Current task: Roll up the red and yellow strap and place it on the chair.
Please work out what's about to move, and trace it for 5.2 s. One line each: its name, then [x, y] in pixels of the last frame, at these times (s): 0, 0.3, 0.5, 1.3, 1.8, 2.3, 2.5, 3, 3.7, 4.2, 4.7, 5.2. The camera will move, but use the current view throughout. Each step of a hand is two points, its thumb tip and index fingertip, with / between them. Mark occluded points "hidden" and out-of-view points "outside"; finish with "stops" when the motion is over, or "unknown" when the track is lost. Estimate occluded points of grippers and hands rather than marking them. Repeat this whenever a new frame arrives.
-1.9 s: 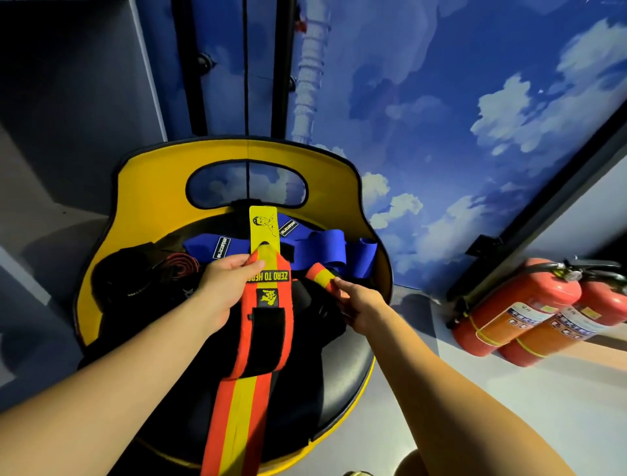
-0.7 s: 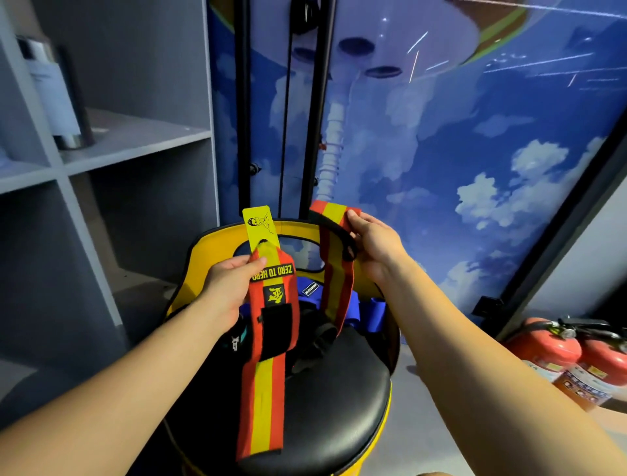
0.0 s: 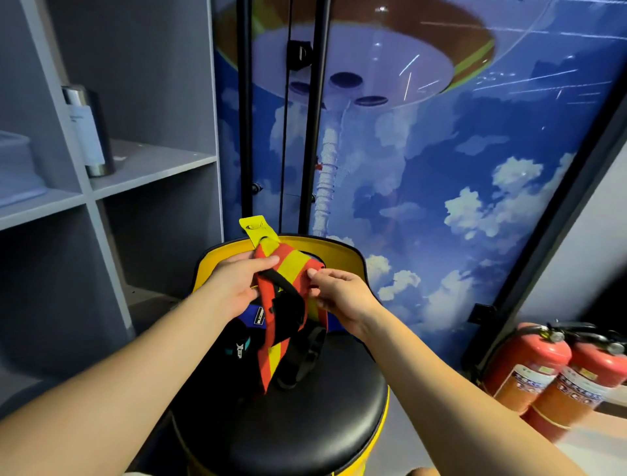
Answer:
red and yellow strap: [274, 329] [271, 332] [268, 337] [260, 334] [268, 332] [248, 352] [238, 368] [259, 373] [243, 353] [255, 336] [261, 319] [256, 323]
red and yellow strap: [296, 270] [292, 264] [287, 269] [295, 298] [303, 282] [273, 307] [264, 310] [266, 322] [277, 318] [280, 318] [291, 316] [280, 326]
black XUEYING strap: [302, 355] [295, 362] [296, 362] hidden hidden hidden hidden hidden hidden hidden [302, 242] [300, 243]
left hand: [281, 261]/[279, 251] [271, 250]/[280, 241] [267, 253]/[276, 242] [250, 280]/[256, 276] [252, 281]/[254, 274] [262, 265]/[267, 266] [266, 277]/[268, 269] [263, 287]/[265, 279] [271, 278]/[270, 269] [273, 285]/[277, 269] [252, 277]/[246, 271] [273, 278]/[271, 273]
right hand: [306, 273]/[309, 281] [329, 283]/[311, 302] [315, 296]/[295, 318] [305, 263]/[296, 263] [310, 247]/[304, 247] [290, 287]/[291, 282] [291, 292]/[295, 293] [300, 278]/[302, 284] [297, 291]/[294, 291] [312, 272]/[312, 287] [303, 264]/[297, 266] [289, 280]/[285, 283]

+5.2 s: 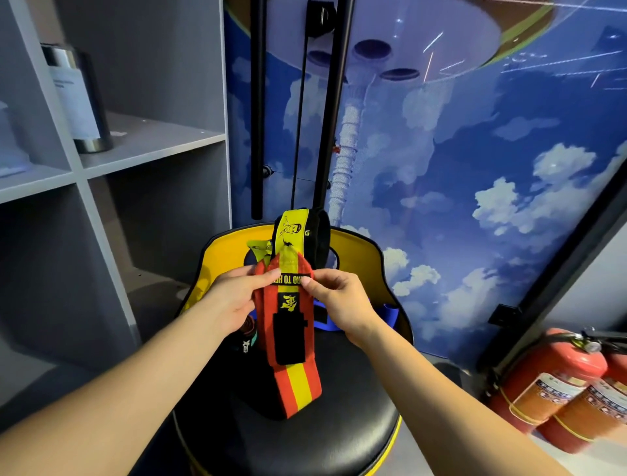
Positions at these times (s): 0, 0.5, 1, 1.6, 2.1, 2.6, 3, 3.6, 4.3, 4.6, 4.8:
red and yellow strap: [264, 324] [262, 321] [259, 320] [259, 322] [250, 336] [260, 342] [264, 353] [266, 360] [259, 360] stops
red and yellow strap: [290, 329] [288, 330] [287, 335] [285, 342] [274, 345] [281, 353] [286, 362] [289, 370] [291, 361] [303, 372] [300, 366]
black XUEYING strap: [315, 236] [324, 239] [324, 244] [325, 265] [321, 289] [330, 294] [330, 303] [339, 359] stops
left hand: [284, 274]/[281, 267] [283, 278]/[279, 271] [283, 277]/[279, 275] [281, 285]/[285, 283] [268, 289]/[271, 282] [279, 296]/[280, 288] [282, 301]/[282, 294] [288, 310]/[283, 301] [282, 270]/[285, 263] [267, 252]/[278, 245] [261, 236]/[282, 227]
right hand: [303, 278]/[298, 281] [318, 271]/[313, 268] [313, 276]/[317, 270] [322, 275]/[326, 271] [334, 281]/[339, 278] [348, 295]/[346, 286] [346, 313]/[343, 299] [341, 321]/[337, 315] [317, 276]/[317, 275] [326, 255]/[320, 251] [318, 235]/[310, 227]

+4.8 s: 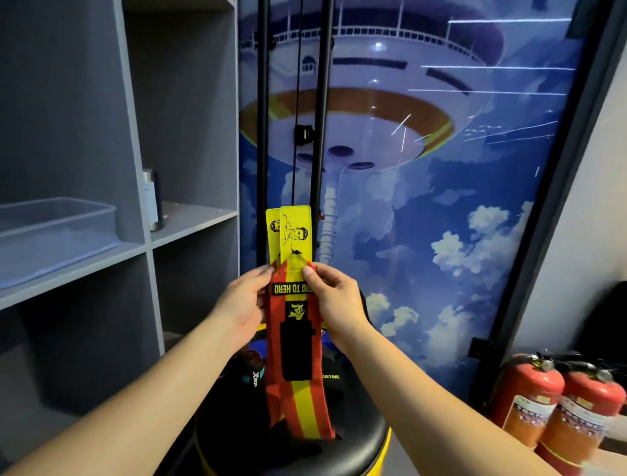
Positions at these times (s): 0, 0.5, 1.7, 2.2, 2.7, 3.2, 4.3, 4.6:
red and yellow strap: [273, 343] [267, 331] [277, 339] [286, 334] [292, 335] [294, 344] [292, 410] [294, 409]
red and yellow strap: [298, 345] [285, 331] [299, 339] [307, 337] [273, 350] [273, 358] [275, 425] [280, 422]
left hand: [274, 273]/[285, 267] [275, 260]/[285, 254] [283, 248]/[282, 243] [271, 242]/[277, 240] [276, 246]/[281, 242] [281, 256]/[286, 250] [281, 333]/[284, 334] [282, 343]/[279, 342]
right hand: [304, 270]/[300, 266] [293, 247]/[304, 244] [289, 248]/[290, 238] [303, 234]/[306, 226] [307, 239]/[311, 239] [308, 245]/[313, 247] [305, 336]/[309, 341] [302, 342]/[304, 346]

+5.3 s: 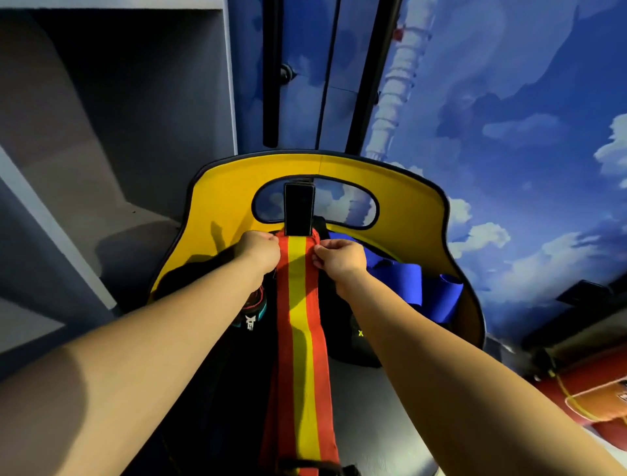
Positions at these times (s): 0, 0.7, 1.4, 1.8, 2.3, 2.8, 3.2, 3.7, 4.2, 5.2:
red and yellow strap: [302, 339] [301, 359] [298, 358] [298, 351] [298, 350] [296, 344] [295, 344] [297, 347] [297, 343] [299, 350]
red and yellow strap: [279, 348] [281, 373] [278, 368] [292, 354] [295, 353] [294, 346] [293, 347] [295, 349] [294, 346] [297, 352]
left hand: [275, 239]/[279, 240] [281, 295]/[294, 291] [264, 441]/[260, 462] [272, 459]/[277, 436] [290, 474]/[288, 454] [282, 434]/[287, 424] [287, 460]/[288, 435] [284, 436]/[288, 419] [287, 429]/[281, 409] [281, 398]/[276, 410]
right hand: [314, 248]/[316, 248] [333, 309]/[325, 287] [325, 446]/[321, 424] outside/[305, 451] outside/[311, 458] [310, 443]/[309, 433] [315, 457]/[315, 431] [321, 442]/[317, 427] [317, 442]/[318, 414] [322, 406]/[326, 408]

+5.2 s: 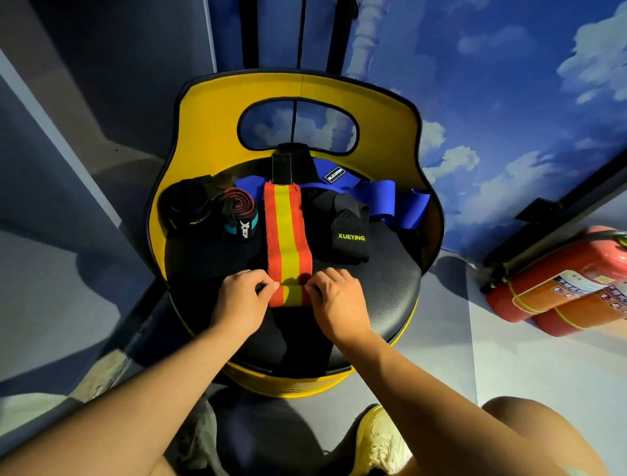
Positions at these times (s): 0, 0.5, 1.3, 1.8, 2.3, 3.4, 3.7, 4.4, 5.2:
red and yellow strap: [288, 245] [287, 257] [285, 248] [287, 262] [289, 247] [287, 249] [283, 248] [286, 263] [280, 270]
red and yellow strap: [286, 247] [285, 260] [283, 250] [285, 264] [288, 249] [285, 251] [281, 250] [284, 265] [278, 272]
left hand: [275, 281]/[271, 290] [277, 314]/[275, 293] [277, 278]/[271, 283] [275, 320]/[270, 297] [272, 271]/[264, 274] [268, 265]/[263, 263] [270, 268]/[268, 264] [271, 284]/[270, 279] [270, 276]/[265, 275]
right hand: [309, 287]/[312, 289] [308, 320]/[306, 297] [303, 285]/[308, 285] [309, 319]/[308, 297] [303, 277]/[305, 272] [300, 267]/[301, 265] [299, 269]/[302, 262] [296, 290]/[301, 276] [304, 296]/[301, 274]

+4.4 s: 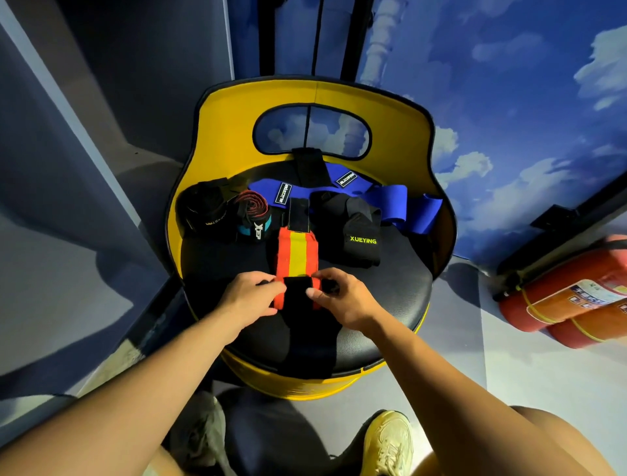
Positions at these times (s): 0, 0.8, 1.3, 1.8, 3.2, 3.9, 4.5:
red and yellow strap: [298, 265] [292, 272] [294, 263] [293, 271] [299, 280] [305, 258] [324, 235]
red and yellow strap: [296, 267] [290, 274] [292, 265] [291, 273] [299, 280] [305, 258] [324, 235]
left hand: [283, 285]/[282, 280] [282, 277]/[277, 276] [276, 258]/[272, 261] [278, 269]/[277, 268] [285, 268]/[281, 280] [293, 248]/[296, 243] [313, 225]/[311, 212]
right hand: [308, 291]/[313, 278] [315, 298]/[312, 276] [307, 261]/[312, 265] [311, 269]/[313, 266] [304, 267]/[304, 273] [318, 254]/[316, 245] [337, 232]/[338, 214]

